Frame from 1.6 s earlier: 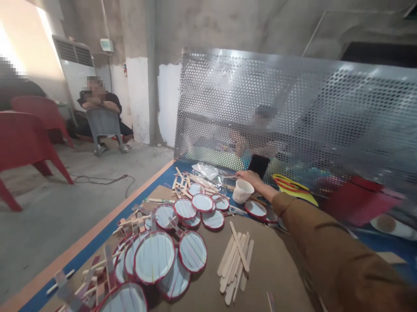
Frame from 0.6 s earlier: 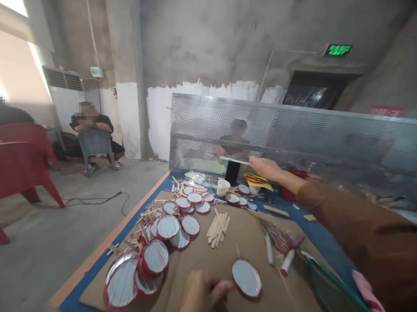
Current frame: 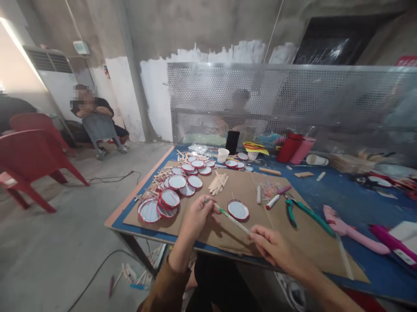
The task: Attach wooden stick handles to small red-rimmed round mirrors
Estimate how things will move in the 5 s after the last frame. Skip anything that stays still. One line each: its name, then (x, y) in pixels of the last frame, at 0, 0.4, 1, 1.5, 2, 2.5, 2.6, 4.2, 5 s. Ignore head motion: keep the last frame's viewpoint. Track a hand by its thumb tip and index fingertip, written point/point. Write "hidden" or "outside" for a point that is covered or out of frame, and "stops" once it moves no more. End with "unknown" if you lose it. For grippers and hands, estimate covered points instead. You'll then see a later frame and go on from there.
wooden chopstick: (236, 222) (230, 221) (255, 236) (234, 226) (223, 199) (231, 203) (232, 201) hidden (257, 279)
clear chopstick wrapper with green print: (227, 214) (230, 221) (276, 246) (235, 243) (220, 205) (226, 209) (226, 208) hidden (236, 236)
left hand: (215, 200)/(215, 203) (228, 214)/(225, 213) (226, 209)/(218, 227) (215, 204)/(215, 207) (220, 209)/(220, 220) (224, 212)/(224, 224) (224, 213)/(223, 225) (221, 216)/(230, 215) (226, 231)/(232, 211)
right hand: (248, 234)/(254, 247) (232, 225)/(228, 228) (227, 218)/(232, 227) (233, 192)/(230, 192) (225, 190)/(220, 196) (241, 184)/(232, 189) (247, 177)/(240, 184) outside (237, 236)/(237, 240)

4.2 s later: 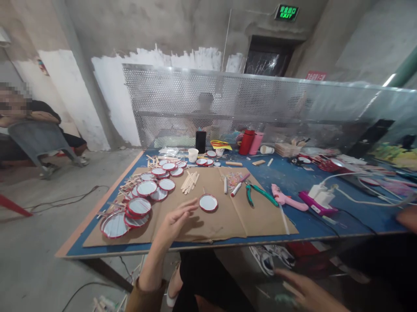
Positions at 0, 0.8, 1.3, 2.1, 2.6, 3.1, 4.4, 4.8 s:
wooden chopstick: hidden (220, 256) (301, 261) (197, 202) (187, 196) (202, 202) (193, 194) (195, 195)
wooden chopstick: hidden hidden hidden (199, 198) (222, 174) stops
green-handled cutting pliers: (255, 192) (255, 192) (255, 192) (255, 192) (255, 192) (255, 192) (268, 185) (233, 216)
left hand: (189, 211)/(198, 208) (193, 223)/(199, 204) (189, 210)/(195, 214) (192, 205)/(193, 214) (185, 203)/(189, 208) (186, 207)/(192, 210) (183, 204)/(185, 206) (183, 205)/(186, 207)
right hand: (289, 296)/(274, 274) (203, 224)/(204, 228) (281, 244)/(278, 256) (209, 180)/(210, 184) (218, 176)/(219, 178) (215, 185)/(215, 190) (269, 177)/(261, 180) (230, 217)/(224, 211)

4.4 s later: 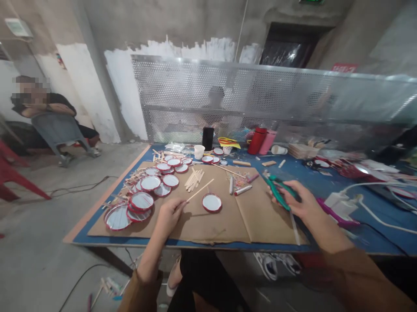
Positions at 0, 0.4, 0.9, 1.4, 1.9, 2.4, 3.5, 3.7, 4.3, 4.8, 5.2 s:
wooden chopstick: (197, 192) (199, 195) (201, 198) (203, 200) (202, 201) (201, 202) (200, 200) stops
green-handled cutting pliers: (279, 190) (237, 221) (233, 226) (231, 224) (231, 224) (229, 224) (229, 220) stops
left hand: (185, 202)/(187, 204) (185, 203)/(188, 205) (187, 205)/(189, 209) (188, 207)/(191, 210) (189, 210)/(188, 208) (189, 209)/(187, 214) (186, 208)/(187, 212) (188, 208)/(186, 210) (187, 208)/(185, 213) (187, 208)/(187, 210) (186, 207)/(187, 210)
right hand: (281, 181)/(272, 184) (234, 222)/(228, 214) (226, 218)/(221, 212) (224, 217)/(220, 213) (224, 219)/(221, 215) (225, 219)/(220, 216) (223, 217)/(219, 214) (221, 217)/(219, 213) (222, 216)/(218, 213) (224, 213)/(217, 209) (220, 216)/(215, 208)

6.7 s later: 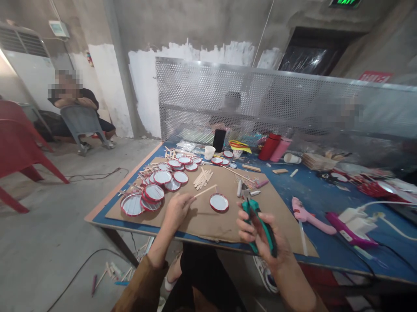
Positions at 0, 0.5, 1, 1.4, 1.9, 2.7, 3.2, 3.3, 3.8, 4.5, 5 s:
wooden chopstick: (202, 192) (195, 186) (191, 176) (193, 178) (186, 185) stops
green-handled cutting pliers: (255, 224) (289, 201) (286, 197) (292, 204) stops
pink hot glue gun: (307, 216) (307, 216) (307, 216) (307, 216) (307, 216) (307, 216) (307, 216) (307, 216) (307, 216) (356, 174) (295, 189)
left hand: (193, 198)/(195, 200) (189, 191)/(191, 189) (181, 190)/(186, 181) (190, 191)/(193, 188) (202, 198)/(201, 203) (208, 199)/(206, 198) (208, 205)/(208, 205) (209, 205)/(208, 207) (202, 194)/(198, 200) (204, 192)/(200, 192) (200, 192)/(198, 198)
right hand: (255, 213)/(243, 206) (290, 194)/(281, 193) (282, 196)/(286, 191) (308, 207)/(304, 210) (303, 215)/(302, 216) (298, 210)/(294, 211) (211, 211)/(211, 211) (222, 209)/(219, 207) (326, 219)/(324, 219) (358, 185)/(355, 183) (281, 192)/(283, 191)

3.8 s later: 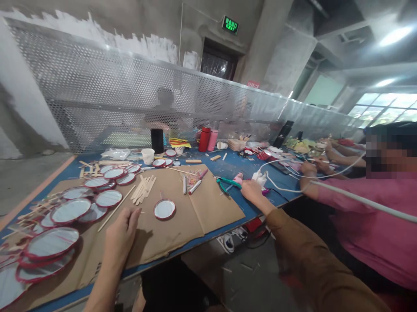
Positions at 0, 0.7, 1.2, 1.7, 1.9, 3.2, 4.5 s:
pink hot glue gun: (240, 179) (248, 154) (209, 182) (158, 221) (157, 228) (150, 232) (151, 230)
left hand: (139, 212)/(136, 220) (140, 209)/(137, 210) (135, 211)/(135, 218) (132, 210)/(132, 216) stops
right hand: (245, 187)/(244, 187) (254, 158)/(253, 157) (212, 180)/(214, 179) (155, 239)/(158, 234) (154, 246)/(159, 233) (148, 250)/(154, 237) (148, 248)/(156, 232)

